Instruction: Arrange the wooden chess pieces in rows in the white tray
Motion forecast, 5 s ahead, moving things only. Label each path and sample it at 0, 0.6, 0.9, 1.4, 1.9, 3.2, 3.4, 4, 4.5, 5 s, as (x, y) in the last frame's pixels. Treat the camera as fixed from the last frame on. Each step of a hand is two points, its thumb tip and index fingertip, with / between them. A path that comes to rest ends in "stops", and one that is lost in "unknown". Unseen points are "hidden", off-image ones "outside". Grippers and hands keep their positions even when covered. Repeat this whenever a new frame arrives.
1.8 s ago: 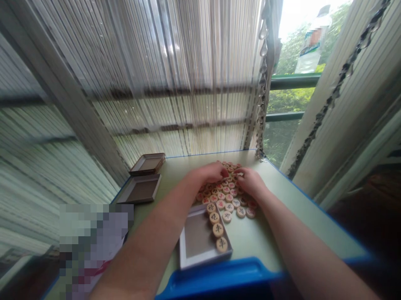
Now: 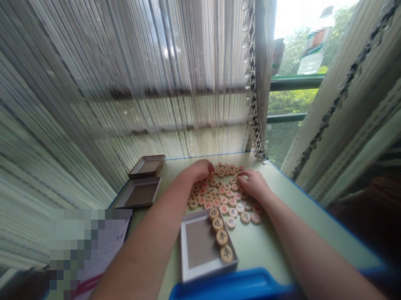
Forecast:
left hand: (205, 176)/(213, 173) (203, 154)/(208, 152) (196, 165)/(206, 162) (186, 196)/(196, 197) (201, 204)/(207, 202) (237, 287)/(229, 261) (234, 282)/(230, 259) (229, 276)/(230, 260) (228, 274)/(228, 260) (228, 276)/(229, 264)
right hand: (239, 177)/(237, 177) (235, 177)/(238, 177) (235, 177)/(235, 176) (220, 182)/(220, 181) (219, 186)/(218, 181) (236, 260)/(234, 250) (237, 262)/(236, 257) (236, 260)/(232, 254) stops

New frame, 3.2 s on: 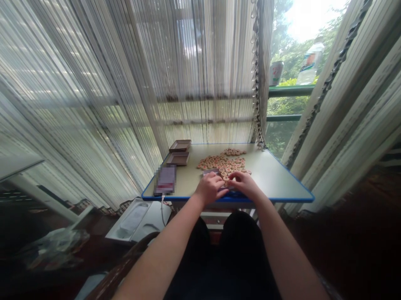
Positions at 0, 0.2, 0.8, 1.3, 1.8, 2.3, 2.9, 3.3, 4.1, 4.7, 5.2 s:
left hand: (227, 191)/(225, 185) (226, 191)/(225, 185) (224, 188)/(226, 185) (224, 188)/(225, 187) (224, 189)/(225, 188) (225, 190)/(224, 187) (226, 191)/(224, 184) (224, 184)/(221, 181) (207, 159)/(210, 159) (212, 162)/(213, 162) (213, 163)/(214, 161)
right hand: (228, 182)/(228, 181) (228, 182)/(229, 183) (228, 184)/(227, 183) (226, 183)/(228, 185) (227, 183)/(228, 184) (229, 179)/(229, 181) (231, 176)/(228, 178) (230, 177)/(227, 179) (217, 163)/(212, 165) (221, 162)/(213, 163) (221, 162)/(214, 162)

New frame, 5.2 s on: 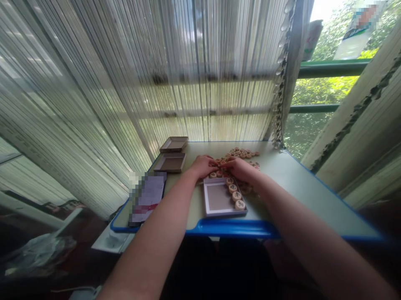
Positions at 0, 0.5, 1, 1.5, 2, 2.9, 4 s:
left hand: (219, 169)/(219, 166) (219, 165)/(219, 162) (220, 186)/(223, 181) (225, 188)/(226, 185) (226, 186)/(226, 184) (226, 187)/(227, 183) (217, 166)/(216, 166)
right hand: (229, 168)/(219, 168) (229, 163)/(222, 158) (242, 177)/(237, 175) (239, 179)/(233, 178) (239, 179)/(233, 178) (230, 176)/(234, 179) (236, 170)/(234, 169)

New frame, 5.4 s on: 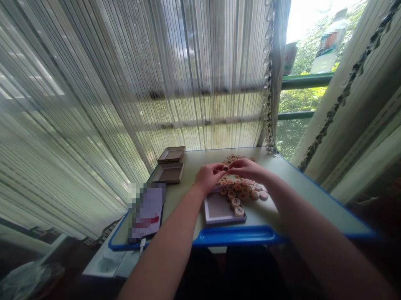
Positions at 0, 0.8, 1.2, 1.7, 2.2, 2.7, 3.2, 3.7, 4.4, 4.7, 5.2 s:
left hand: (227, 173)/(226, 167) (202, 168)/(206, 166) (205, 167)/(210, 167) (223, 170)/(224, 168) (220, 166)/(221, 170) (215, 168)/(217, 170) (208, 175)/(208, 176) (210, 178)/(210, 181) (209, 174)/(209, 173) (205, 173)/(204, 168) (213, 165)/(214, 158)
right hand: (226, 172)/(228, 174) (230, 172)/(229, 169) (227, 173)/(229, 172) (223, 168)/(222, 166) (221, 171)/(219, 165) (223, 176)/(220, 172) (223, 192)/(222, 188) (224, 193)/(221, 190) (226, 174)/(224, 173) (227, 171)/(226, 170) (229, 167)/(229, 167)

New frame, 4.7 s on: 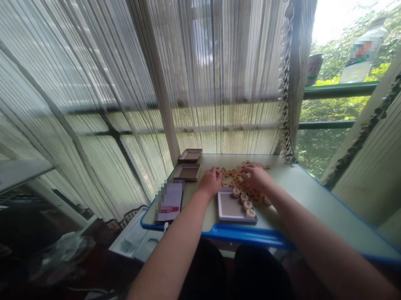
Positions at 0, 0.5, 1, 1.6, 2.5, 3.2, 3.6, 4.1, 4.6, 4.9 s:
left hand: (220, 175)/(220, 170) (228, 168)/(229, 162) (223, 163)/(228, 160) (226, 173)/(230, 171) (228, 176)/(229, 174) (222, 170)/(224, 168) (225, 171)/(228, 169) (228, 171)/(227, 168) (231, 171)/(230, 171) (229, 171)/(231, 166)
right hand: (241, 175)/(240, 174) (243, 172)/(243, 171) (241, 172)/(238, 173) (248, 174)/(245, 170) (243, 177)/(240, 174) (246, 175)/(244, 170) (250, 174)/(247, 170) (252, 172)/(248, 170) (248, 173)/(247, 172) (247, 172)/(244, 170)

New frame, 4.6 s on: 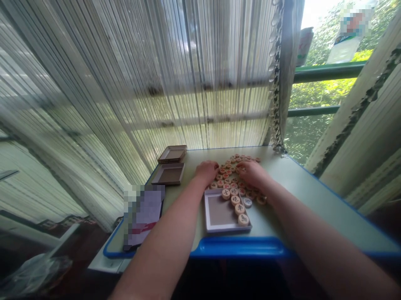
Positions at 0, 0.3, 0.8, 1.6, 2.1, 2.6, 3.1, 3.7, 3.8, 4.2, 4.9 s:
round wooden chess piece with black character: hidden hidden (228, 166) (221, 203) (218, 202) (218, 202) (220, 204) (226, 201) stops
left hand: (220, 169)/(219, 168) (217, 168)/(219, 162) (228, 168)/(226, 155) (212, 174)/(216, 174) (206, 175)/(210, 177) (210, 177)/(213, 178) (211, 177)/(214, 179) (213, 180)/(215, 182) (213, 180)/(215, 182) (212, 180)/(216, 182) (206, 174)/(210, 171)
right hand: (238, 169)/(236, 167) (237, 168)/(234, 166) (229, 171)/(226, 164) (221, 207)/(222, 202) (227, 201)/(220, 193) (228, 198)/(219, 191) (221, 206)/(218, 207) (229, 207)/(226, 206) (229, 206)/(226, 206) (229, 205)/(225, 206) (246, 165)/(248, 162)

